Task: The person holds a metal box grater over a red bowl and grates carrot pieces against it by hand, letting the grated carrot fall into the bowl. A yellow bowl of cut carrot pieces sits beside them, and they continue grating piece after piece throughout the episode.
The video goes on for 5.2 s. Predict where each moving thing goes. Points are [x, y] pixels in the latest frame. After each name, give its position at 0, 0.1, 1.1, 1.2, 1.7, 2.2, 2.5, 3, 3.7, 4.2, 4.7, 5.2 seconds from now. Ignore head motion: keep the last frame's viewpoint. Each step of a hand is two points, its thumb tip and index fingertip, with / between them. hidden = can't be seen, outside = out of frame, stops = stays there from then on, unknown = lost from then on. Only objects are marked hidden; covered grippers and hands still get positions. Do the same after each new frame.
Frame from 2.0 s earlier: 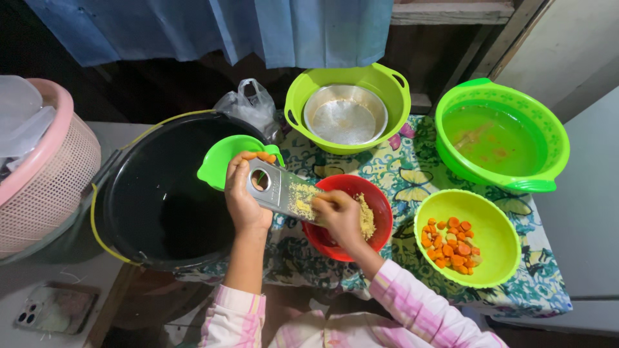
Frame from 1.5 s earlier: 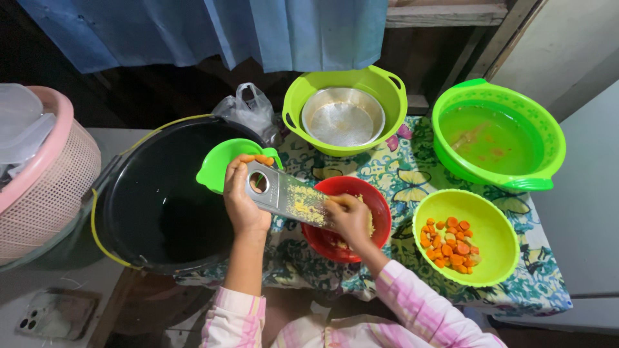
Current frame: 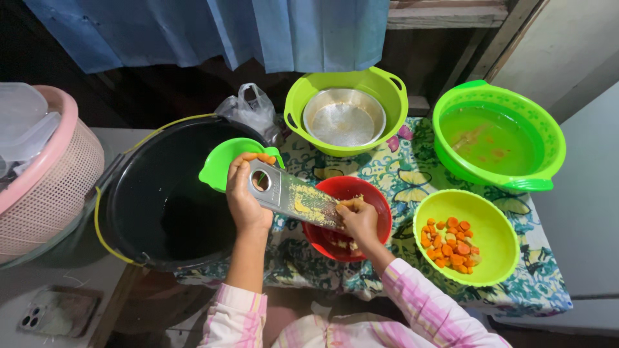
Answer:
small yellowish root vegetable piece: [341, 206] [320, 203] [307, 205] [320, 203] [333, 206] [341, 207] [305, 205] [311, 206] [330, 208] [323, 208] [308, 203] [298, 198]
right hand: [333, 200]/[331, 201] [318, 202]/[318, 201] [310, 206]/[310, 203] [320, 204]/[319, 203] [329, 204]/[329, 203] [333, 204]/[332, 204] [308, 208]/[308, 205] [313, 207]/[313, 204] [329, 206]/[329, 205] [322, 208]/[321, 207] [311, 204]/[312, 201] [300, 201]/[300, 199]

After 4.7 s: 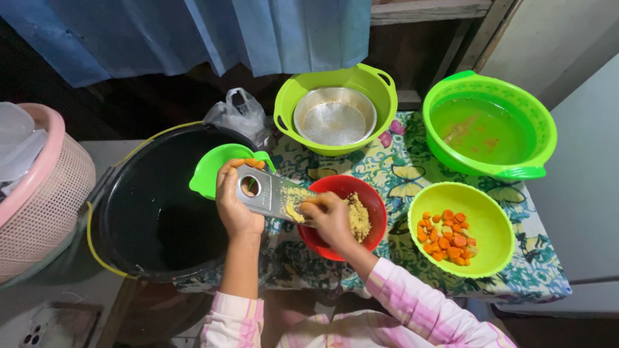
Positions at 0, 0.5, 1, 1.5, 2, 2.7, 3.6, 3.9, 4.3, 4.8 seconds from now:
small yellowish root vegetable piece: [304, 204] [293, 200] [352, 213] [310, 197] [290, 197] [327, 199] [334, 204] [285, 204] [293, 203] [287, 203]
right hand: [307, 204]/[307, 202] [295, 203]/[295, 201] [348, 211]/[347, 210] [311, 201]/[311, 194] [301, 209]/[295, 199] [325, 198]/[322, 194] [330, 203]/[327, 200] [301, 215]/[295, 208] stops

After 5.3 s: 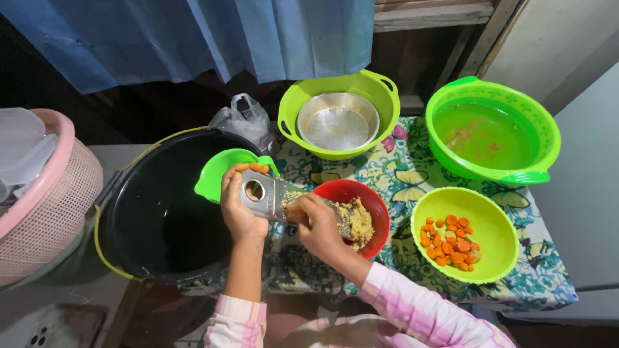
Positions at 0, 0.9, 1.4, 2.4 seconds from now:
small yellowish root vegetable piece: [289, 207] [308, 204] [306, 206] [300, 211]

